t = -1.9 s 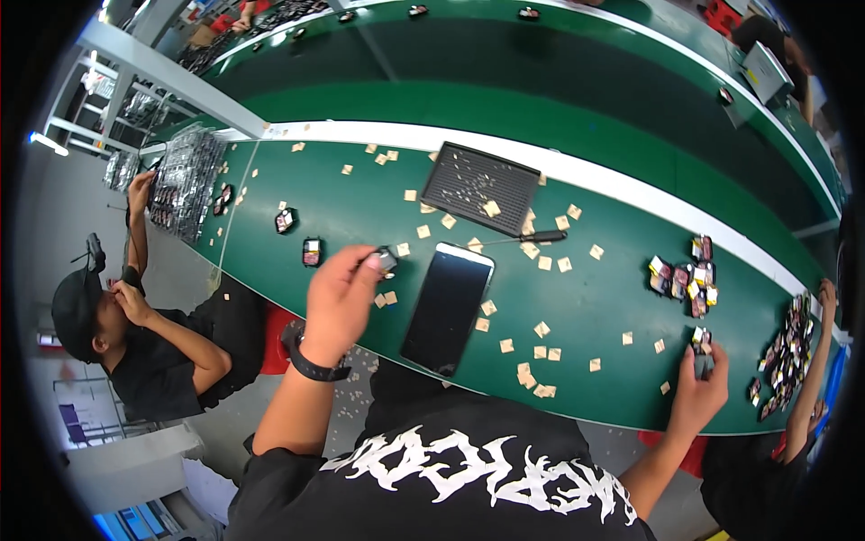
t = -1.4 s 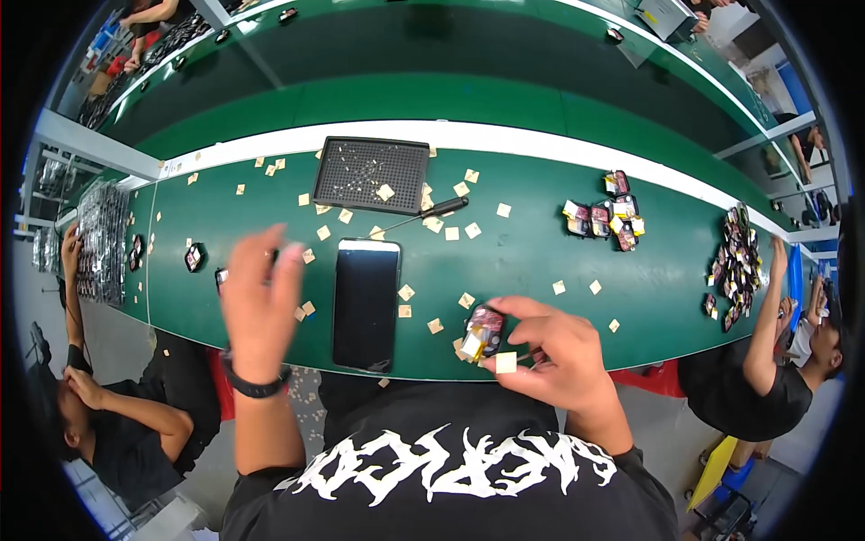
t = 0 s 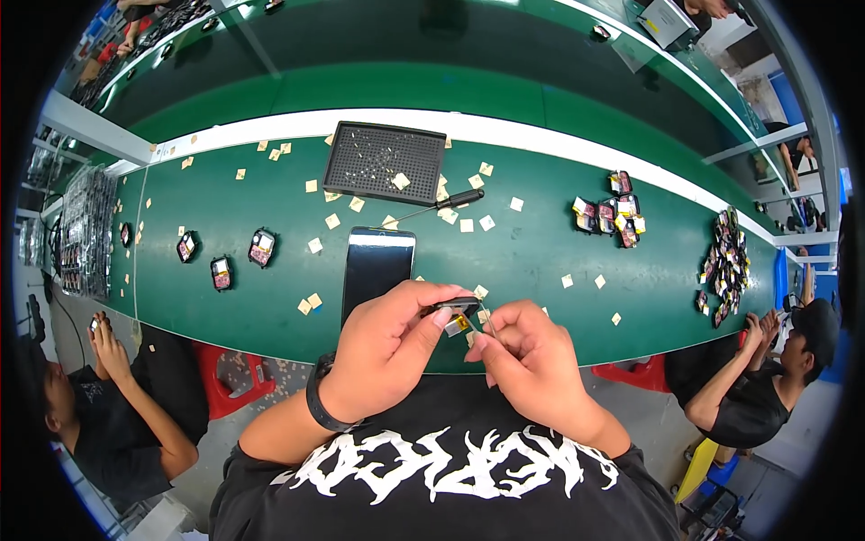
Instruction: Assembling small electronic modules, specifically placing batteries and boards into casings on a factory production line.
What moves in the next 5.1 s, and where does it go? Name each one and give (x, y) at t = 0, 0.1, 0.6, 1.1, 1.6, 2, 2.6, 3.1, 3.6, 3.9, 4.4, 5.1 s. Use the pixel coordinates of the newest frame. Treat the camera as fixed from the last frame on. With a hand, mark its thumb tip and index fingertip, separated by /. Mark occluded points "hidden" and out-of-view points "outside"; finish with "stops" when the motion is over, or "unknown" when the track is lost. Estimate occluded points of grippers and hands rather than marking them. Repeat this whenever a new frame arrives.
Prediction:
black module casing with red board and battery: (454, 310) (455, 309) (451, 311) (461, 316) (461, 313) (461, 309) (463, 315) (463, 333) (466, 353) (467, 357) (277, 294) (289, 295)
thin metal tweezers: (488, 322) (490, 324) (508, 354) (517, 334) hidden hidden hidden hidden (516, 408) (507, 419) (619, 271) hidden
left hand: (438, 315)/(451, 293) (438, 316)/(450, 295) (435, 310)/(446, 293) (448, 325)/(465, 302) (459, 323)/(472, 302) (458, 326)/(473, 299) (457, 331)/(471, 304) (447, 347)/(466, 325) (444, 361)/(481, 321) (443, 371)/(479, 328) (280, 292)/(284, 279) (298, 295)/(296, 281)
right hand: (482, 341)/(491, 331) (480, 341)/(490, 332) (485, 353)/(502, 319) (487, 338)/(485, 332) (480, 331)/(479, 319) (479, 326)/(474, 315) (475, 319)/(474, 305) (475, 344)/(481, 318) (502, 367)/(490, 347) (502, 372)/(489, 352) (599, 263)/(612, 248) (613, 254)/(610, 237)

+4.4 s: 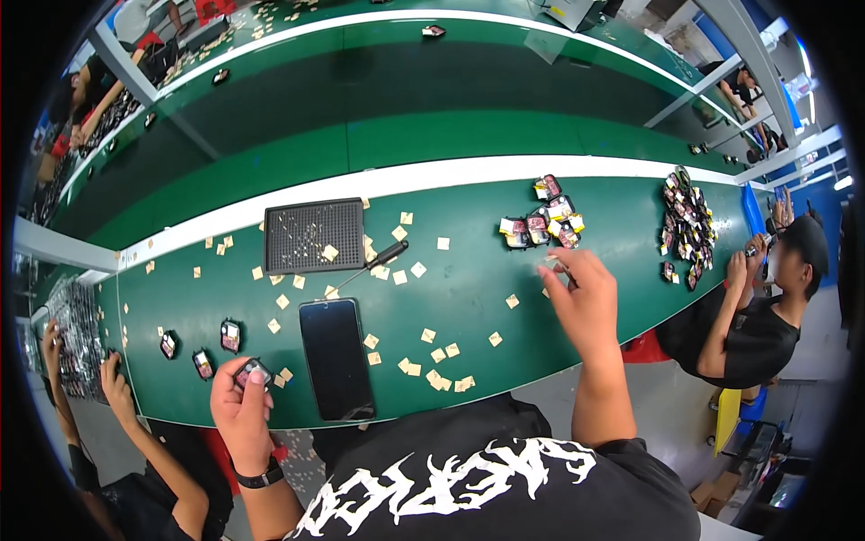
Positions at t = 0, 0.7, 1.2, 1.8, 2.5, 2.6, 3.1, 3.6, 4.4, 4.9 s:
black module casing with red board and battery: (253, 375) (266, 372) (251, 349) (239, 353) stops
black module casing with red board and battery: hidden (546, 229) (486, 299) (375, 357) (392, 351) (394, 351) (399, 359) stops
thin metal tweezers: (561, 275) hidden hidden hidden (442, 391) (443, 393) (465, 386) (435, 361) (439, 376) (432, 377)
left hand: (255, 373)/(256, 361) (270, 372)/(266, 361) (253, 353)/(240, 335) (361, 351)/(375, 326) (387, 367)/(373, 348) (387, 368)/(373, 351) (393, 368)/(396, 335) (385, 374)/(395, 349) stops
right hand: (539, 273)/(548, 254) (557, 256)/(549, 242) (507, 320)/(494, 308) (427, 370)/(414, 353) (417, 370)/(417, 366) (420, 370)/(418, 368) (448, 363)/(447, 360) (429, 371)/(432, 369) stops

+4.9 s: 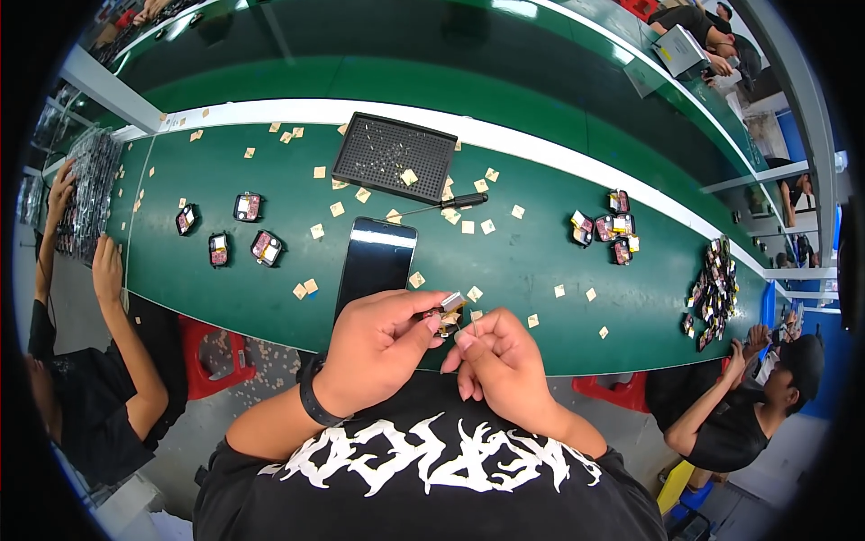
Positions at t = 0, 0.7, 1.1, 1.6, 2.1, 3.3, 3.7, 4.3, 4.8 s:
black module casing with red board and battery: (445, 312) (439, 315) (439, 321) (435, 311) (442, 307) (456, 333) (453, 338) (246, 237) (229, 212)
thin metal tweezers: (466, 338) (489, 353) hidden hidden hidden (495, 371) (482, 385) (589, 309) (637, 265)
left hand: (430, 321)/(447, 298) (433, 318)/(444, 294) (433, 327)/(442, 309) (435, 316)/(440, 297) (428, 324)/(445, 297) (439, 337)/(467, 315) (429, 345)/(462, 313) (257, 244)/(258, 240) (268, 227)/(259, 211)
right hand: (465, 337)/(466, 338) (488, 332)/(488, 328) (448, 325)/(450, 296) (452, 328)/(457, 319) (457, 319)/(459, 309) (478, 351)/(475, 334) (477, 356)/(468, 338) (609, 265)/(621, 247) (604, 250)/(604, 246)

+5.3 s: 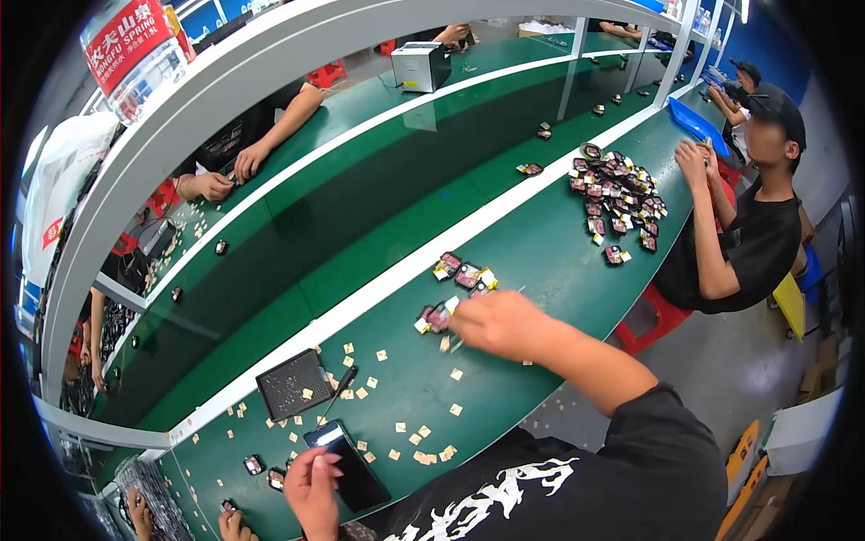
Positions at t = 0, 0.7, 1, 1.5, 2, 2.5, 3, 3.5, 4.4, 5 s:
black module casing with red board and battery: (255, 474) (276, 475) stops
black module casing with red board and battery: (453, 311) (396, 419) (400, 417) (408, 424) (400, 435) (392, 435) (387, 438) (385, 447) (310, 478) (256, 492)
thin metal tweezers: (484, 322) (450, 415) (445, 400) (441, 415) (446, 426) hidden hidden hidden (456, 444) hidden
left hand: (316, 458)/(320, 450) (401, 428)/(395, 398) (405, 434)/(417, 422) (414, 445)/(427, 434) (406, 444)/(395, 433) (412, 444)/(410, 420) (417, 441)/(415, 424) (419, 453)/(421, 431) (379, 475)/(380, 441) (334, 480)/(327, 457)
right hand: (469, 332)/(456, 323) (452, 414)/(443, 414) (451, 411)/(443, 405) (444, 426)/(446, 422) (440, 434)/(443, 431) (436, 440)/(430, 421) (432, 436)/(431, 433) (428, 433)/(438, 423) (432, 429)/(430, 425) (442, 381)/(438, 370)

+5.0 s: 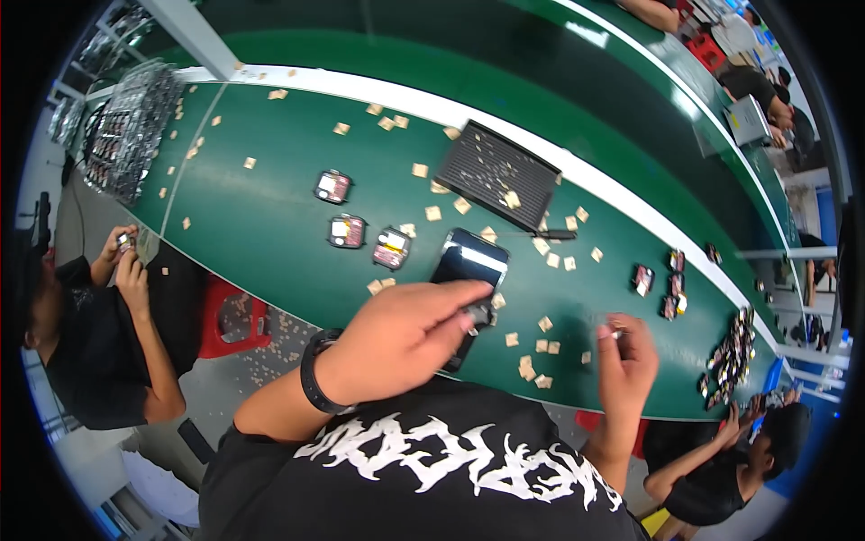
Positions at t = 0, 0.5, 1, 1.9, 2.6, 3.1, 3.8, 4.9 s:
black module casing with red board and battery: (477, 314) (273, 217) (417, 247) stops
black module casing with red board and battery: (642, 279) (640, 274) (564, 328) (565, 331) (544, 340) (540, 338) (554, 351) (515, 336)
thin metal tweezers: hidden hidden hidden (566, 350) (572, 384) hidden hidden hidden
left hand: (454, 320)/(479, 290) (263, 220)/(261, 209) (508, 332)/(521, 270) (538, 340)/(569, 306) (532, 351)/(551, 319) (526, 340)/(546, 322) (535, 363)/(562, 333) (496, 346)/(517, 311)
right hand: (604, 330)/(612, 320) (625, 275)/(652, 267) (553, 346)/(588, 306) (562, 362)/(567, 355) (557, 376)/(569, 354) (549, 360)/(555, 347) (552, 353)/(554, 349) (661, 294)/(667, 291)

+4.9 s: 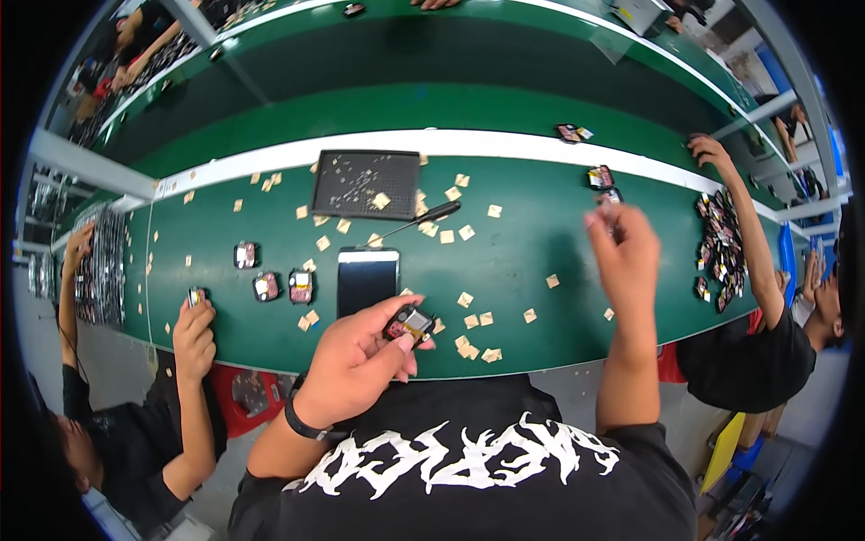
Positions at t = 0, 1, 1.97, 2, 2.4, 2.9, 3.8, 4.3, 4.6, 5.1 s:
black module casing with red board and battery: (409, 326) (249, 320) (215, 307) (215, 307) (215, 307) (215, 307) (215, 307) (215, 307) (215, 307) hidden
black module casing with red board and battery: (570, 133) (563, 129) (421, 322) (423, 323) (436, 321) (457, 328) (436, 327) (444, 331) (446, 328) (451, 331)
thin metal tweezers: hidden hidden (493, 318) (494, 319) (488, 360) (478, 337) (487, 330) (541, 401) hidden hidden
left hand: (405, 340)/(420, 301) (331, 330)/(330, 293) (432, 341)/(442, 292) (432, 341)/(442, 293) (435, 333)/(446, 289) (434, 332)/(457, 294) (436, 344)/(447, 298) (441, 343)/(458, 303) (442, 340)/(460, 303) (446, 342)/(469, 301)
right hand: (589, 221)/(598, 214) (548, 148)/(560, 130) (465, 357)/(475, 303) (467, 353)/(475, 302) (460, 369)/(453, 344) (475, 348)/(478, 335) (480, 351)/(479, 329) (476, 346)/(471, 322) (471, 346)/(470, 332) (468, 339)/(466, 332)

